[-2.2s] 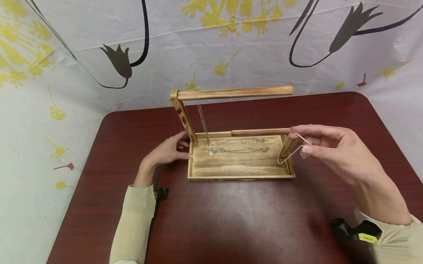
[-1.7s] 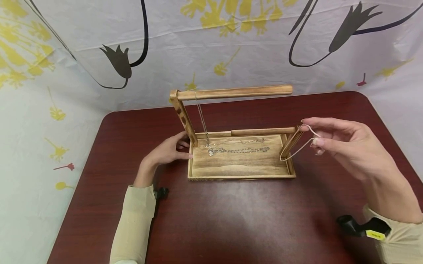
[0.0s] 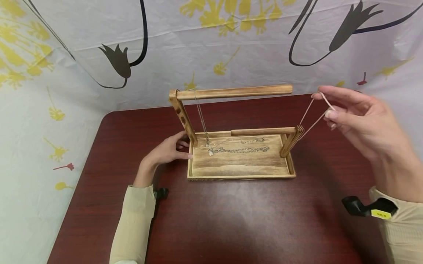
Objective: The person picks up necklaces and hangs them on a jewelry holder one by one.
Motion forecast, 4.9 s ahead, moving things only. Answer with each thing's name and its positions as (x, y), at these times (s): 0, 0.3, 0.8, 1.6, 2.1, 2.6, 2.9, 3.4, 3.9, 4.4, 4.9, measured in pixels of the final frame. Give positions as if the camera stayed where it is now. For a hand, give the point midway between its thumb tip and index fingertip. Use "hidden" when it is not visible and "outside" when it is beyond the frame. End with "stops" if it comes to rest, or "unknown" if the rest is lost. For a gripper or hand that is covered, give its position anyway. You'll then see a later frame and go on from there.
thin smooth silver necklace: (315, 114) (309, 108) (303, 105) (290, 104) (283, 102) (272, 105) (265, 107) (255, 108) (247, 109) (234, 112) (225, 113)
right hand: (328, 102) (323, 95) (315, 91) (302, 86) (292, 87) (282, 88) (273, 90) (261, 93) (250, 98) (236, 100) (227, 100)

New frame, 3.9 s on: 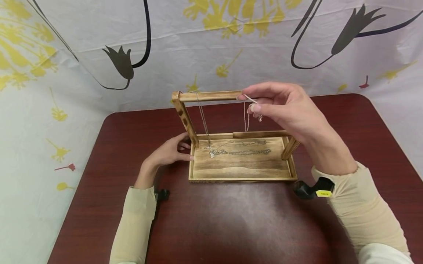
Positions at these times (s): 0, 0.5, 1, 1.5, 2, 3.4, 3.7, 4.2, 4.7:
thin smooth silver necklace: (249, 111) (237, 114) (227, 115) (225, 115) (221, 115) stops
right hand: (252, 100) (239, 103) (230, 102) (224, 104) (220, 107) (215, 118) (217, 118) (231, 121) (241, 117)

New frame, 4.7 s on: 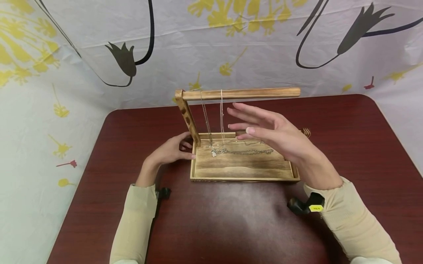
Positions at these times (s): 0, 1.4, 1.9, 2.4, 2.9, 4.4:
right hand: (245, 117) (263, 136) (264, 141) (264, 147) (263, 149) (255, 149)

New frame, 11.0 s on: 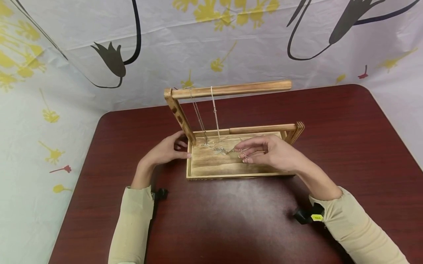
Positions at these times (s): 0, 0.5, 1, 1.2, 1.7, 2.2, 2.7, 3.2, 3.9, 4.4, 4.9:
chunky silver link necklace: (235, 151) (237, 150) (241, 151) (243, 150) (244, 150) (247, 148) (252, 146) (255, 145) (267, 140) (279, 143) (294, 141)
right hand: (245, 154) (246, 150) (248, 145) (249, 144) (250, 142) (252, 140) (257, 136) (261, 132) (277, 129) (293, 126) (309, 124)

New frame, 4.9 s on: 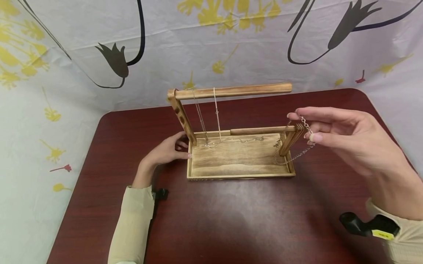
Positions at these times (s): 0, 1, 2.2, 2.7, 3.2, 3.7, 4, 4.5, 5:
chunky silver link necklace: (295, 142) (317, 132) (313, 112) (304, 108) (295, 106) (290, 102) (279, 102) (277, 103) (264, 105)
right hand: (310, 125) (340, 113) (331, 92) (320, 88) (309, 84) (301, 79) (293, 79) (285, 80) (273, 81)

